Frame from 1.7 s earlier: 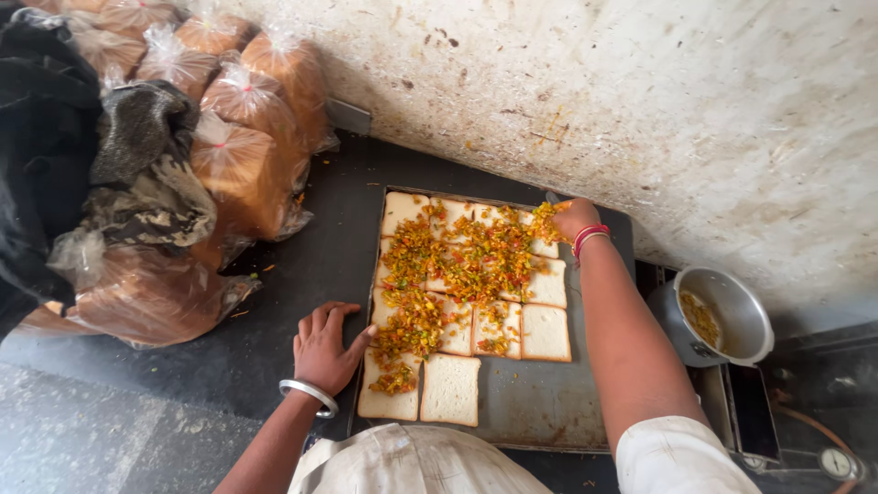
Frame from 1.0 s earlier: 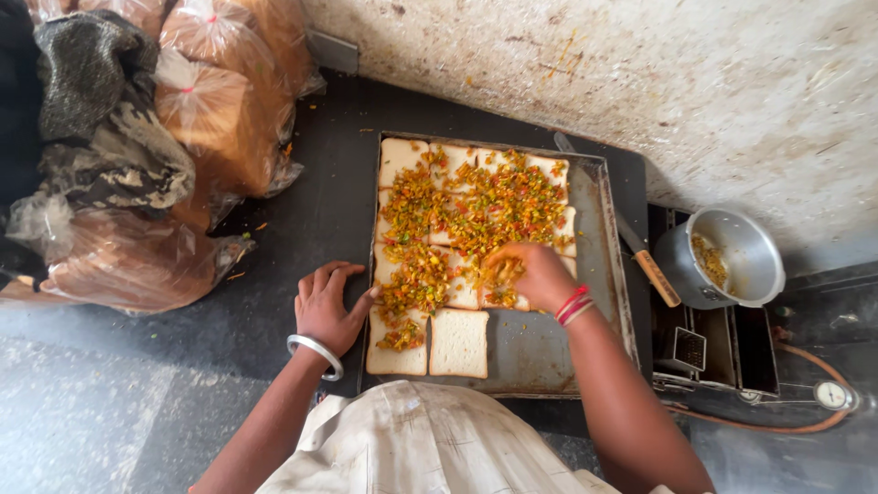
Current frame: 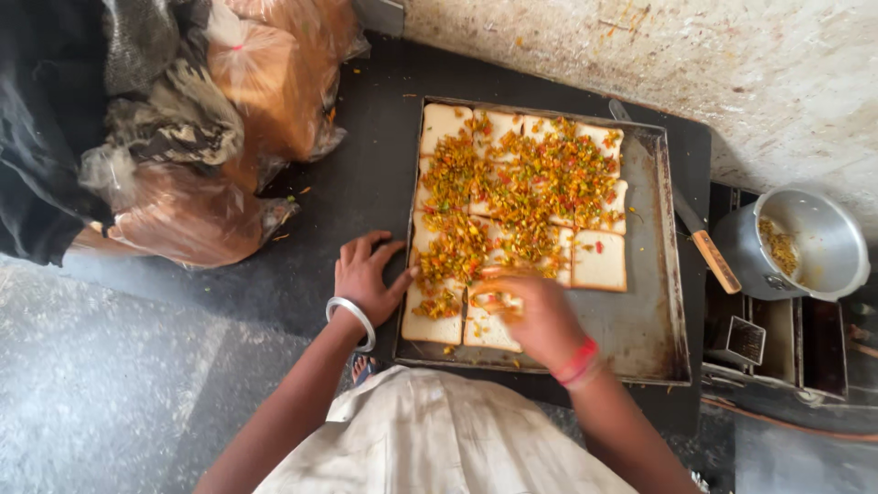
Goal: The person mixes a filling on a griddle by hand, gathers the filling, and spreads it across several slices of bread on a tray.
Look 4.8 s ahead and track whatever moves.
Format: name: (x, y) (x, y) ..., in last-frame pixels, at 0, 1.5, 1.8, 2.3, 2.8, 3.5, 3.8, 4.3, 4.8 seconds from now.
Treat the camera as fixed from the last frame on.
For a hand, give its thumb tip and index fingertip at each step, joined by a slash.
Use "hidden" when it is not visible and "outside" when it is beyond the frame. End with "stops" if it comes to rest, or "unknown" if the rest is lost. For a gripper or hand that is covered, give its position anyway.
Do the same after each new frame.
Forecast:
yellow chopped vegetable filling: (505, 202) (500, 194) stops
left hand: (415, 272)/(402, 244) (462, 343)/(445, 255) (463, 343)/(445, 252) (461, 341)/(447, 244) stops
right hand: (489, 305)/(479, 286) (520, 191)/(553, 156) (487, 215)/(492, 177) (461, 207)/(474, 169) (477, 167)/(496, 133) (455, 160)/(487, 138) (557, 148)/(593, 123) (616, 106)/(601, 116) (550, 147)/(592, 125)

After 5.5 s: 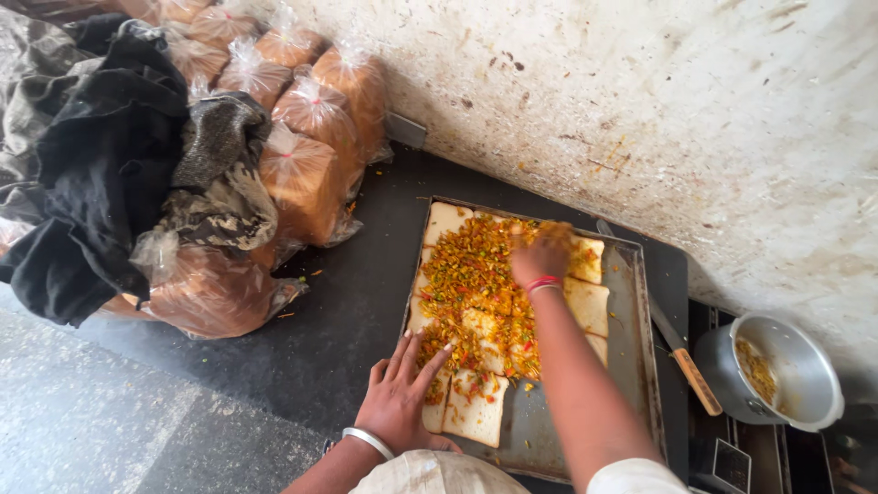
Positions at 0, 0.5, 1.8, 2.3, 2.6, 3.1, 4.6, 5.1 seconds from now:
left hand: (458, 460)/(448, 344) (459, 455)/(441, 343) (458, 445)/(440, 344) (457, 439)/(440, 344) (459, 439)/(440, 346) (454, 424)/(431, 337) (448, 414)/(426, 338) (446, 409)/(423, 337)
right hand: (516, 229)/(556, 223) (513, 256)/(538, 231) (469, 249)/(496, 223) (457, 249)/(484, 220) (526, 252)/(558, 228) (426, 236)/(447, 208) (419, 233)/(444, 213) (443, 246)/(440, 225)

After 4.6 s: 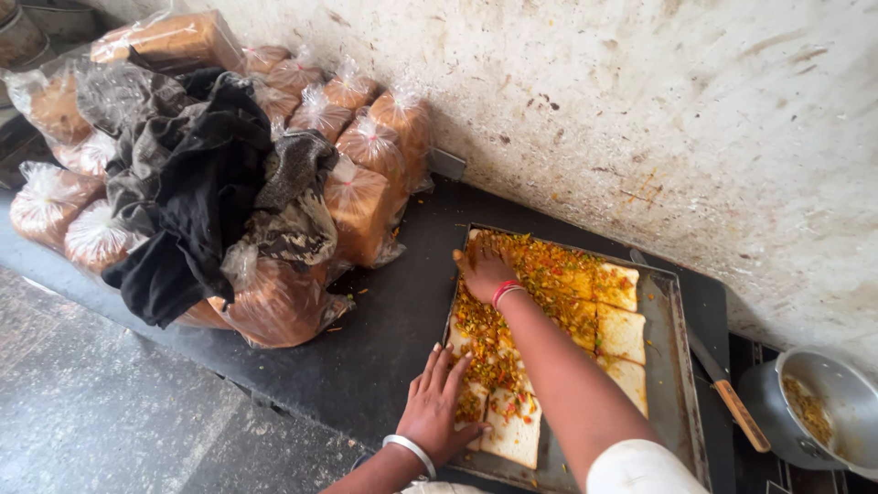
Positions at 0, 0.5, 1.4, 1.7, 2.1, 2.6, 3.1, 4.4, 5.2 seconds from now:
left hand: (486, 429)/(466, 354) (484, 424)/(463, 352) (489, 416)/(456, 350) (486, 411)/(455, 347) (487, 408)/(452, 344) (486, 406)/(452, 345) (485, 406)/(450, 344) (603, 408)/(596, 324) (609, 405)/(590, 310)
right hand: (457, 256)/(480, 239) (480, 269)/(476, 250) (547, 318)/(558, 282) (507, 297)/(517, 266) (595, 324)/(612, 298) (595, 375)/(602, 333) (601, 336)/(609, 301) (594, 387)/(591, 341) (605, 328)/(595, 290)

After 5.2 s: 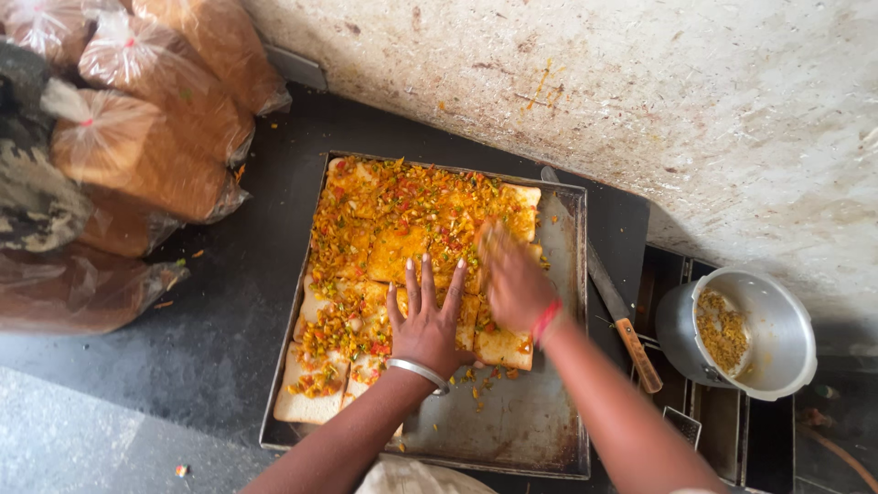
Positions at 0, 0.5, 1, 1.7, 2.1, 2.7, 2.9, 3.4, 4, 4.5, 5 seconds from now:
yellow chopped vegetable filling: (405, 254) (404, 252) (401, 250) (400, 253) (401, 255) (406, 249) (405, 253) (402, 254) (395, 275) (391, 266) (370, 278)
left hand: (480, 368)/(460, 263) (480, 367)/(466, 265) (479, 363)/(465, 263) (480, 360)/(465, 264) (482, 363)/(462, 266) (481, 367)/(466, 270) (481, 366)/(464, 267) (482, 369)/(469, 273) (481, 363)/(467, 276) (444, 405)/(436, 307) (280, 385)/(243, 326)
right hand: (490, 276)/(478, 233) (479, 221)/(492, 178) (474, 223)/(496, 181) (444, 224)/(472, 186) (473, 283)/(466, 240) (535, 224)/(534, 195) (551, 282)/(545, 247) (541, 270)/(540, 255) (508, 410)/(531, 368) (533, 386)/(547, 358) (481, 411)/(490, 379)

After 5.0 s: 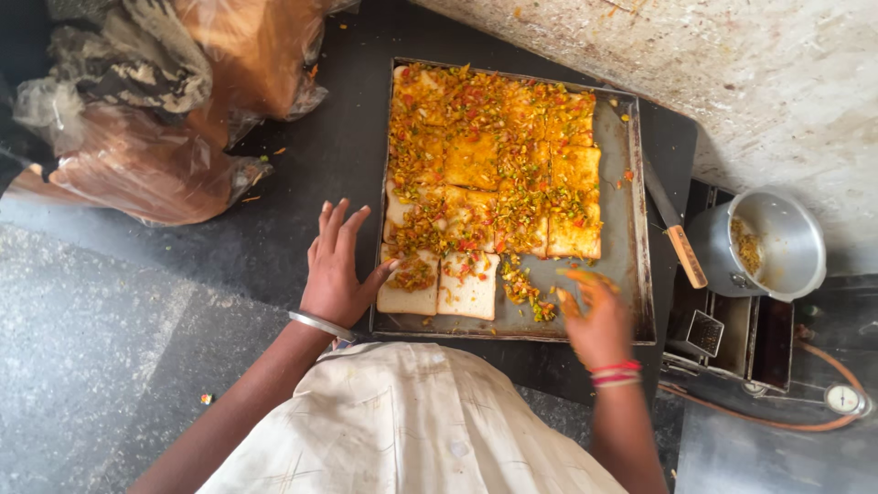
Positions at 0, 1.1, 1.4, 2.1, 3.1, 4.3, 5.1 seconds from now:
left hand: (391, 267)/(358, 209) (400, 310)/(376, 220) (399, 312)/(367, 212) (400, 314)/(361, 211) (399, 316)/(369, 210) stops
right hand: (560, 299)/(569, 270) (453, 191)/(459, 159) (409, 241)/(412, 197) (442, 118)/(453, 77) (395, 130)/(409, 93) (393, 112)/(418, 78) (404, 108)/(424, 75)

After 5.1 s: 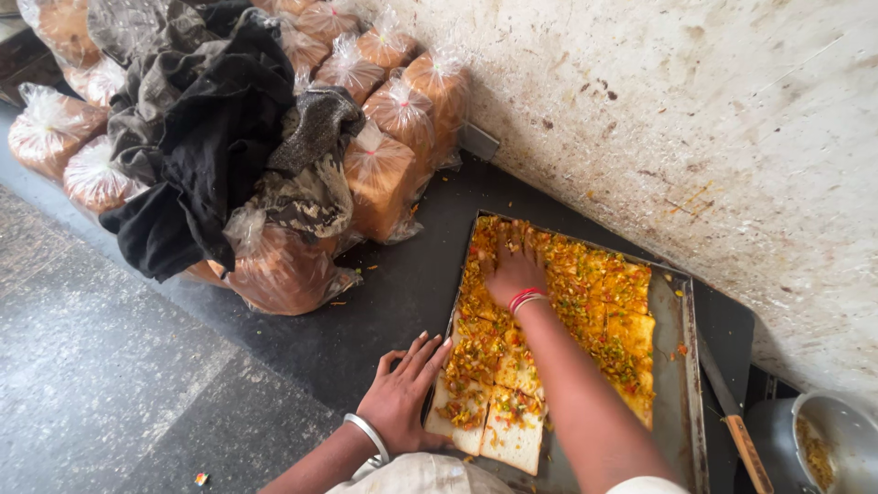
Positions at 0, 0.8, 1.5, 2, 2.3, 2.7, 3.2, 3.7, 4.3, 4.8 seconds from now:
right hand: (485, 251)/(506, 228) (477, 262)/(479, 234) (471, 249)/(491, 226) (498, 257)/(513, 232) (471, 327)/(490, 283) (499, 262)/(493, 230) (561, 275)/(573, 263) (576, 327)/(592, 290) (518, 323)/(526, 282) (502, 319)/(523, 286)

